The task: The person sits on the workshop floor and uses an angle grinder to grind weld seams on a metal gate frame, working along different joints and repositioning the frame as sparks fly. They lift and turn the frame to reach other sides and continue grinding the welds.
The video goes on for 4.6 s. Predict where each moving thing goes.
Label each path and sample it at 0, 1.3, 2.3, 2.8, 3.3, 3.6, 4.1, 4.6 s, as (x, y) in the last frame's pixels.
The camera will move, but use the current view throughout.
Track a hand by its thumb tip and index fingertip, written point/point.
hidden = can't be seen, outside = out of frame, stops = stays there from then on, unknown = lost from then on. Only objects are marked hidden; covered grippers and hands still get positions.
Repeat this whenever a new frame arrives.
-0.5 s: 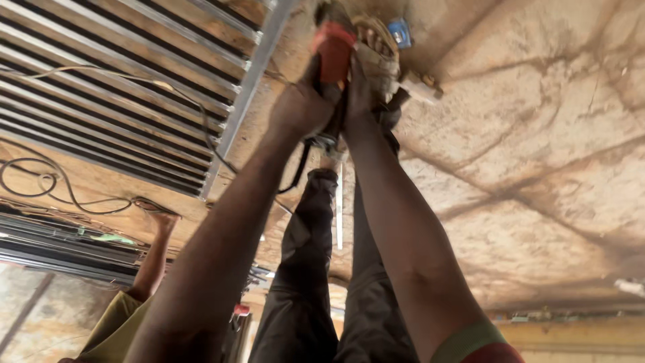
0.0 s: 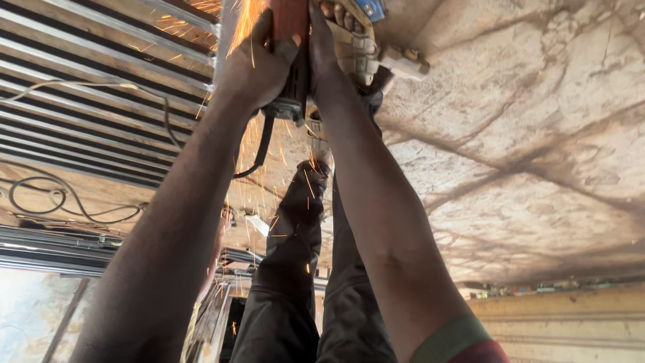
red and black angle grinder: (288, 25) (285, 21) (260, 98) (279, 142) (291, 92) (306, 56) (313, 32) (315, 29)
left hand: (295, 39)/(263, 6) (291, 40)/(262, 11) (238, 134)/(238, 112) (245, 167)/(241, 147) (299, 128)/(285, 109) (323, 77)/(291, 60) (326, 40)/(292, 48) (320, 27)/(295, 35)

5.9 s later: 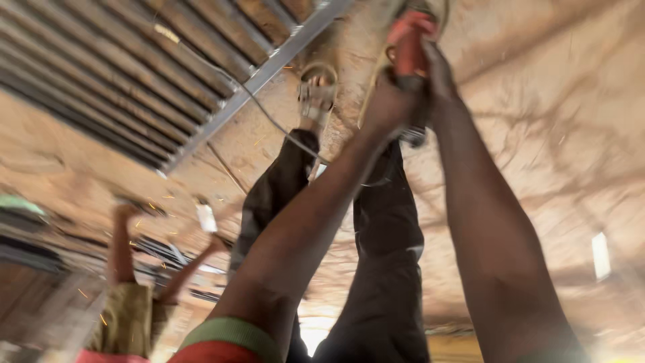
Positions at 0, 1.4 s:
red and black angle grinder: (410, 55) outside
left hand: (427, 66)/(394, 65) (511, 50)/outside
right hand: (426, 31)/(402, 39) outside

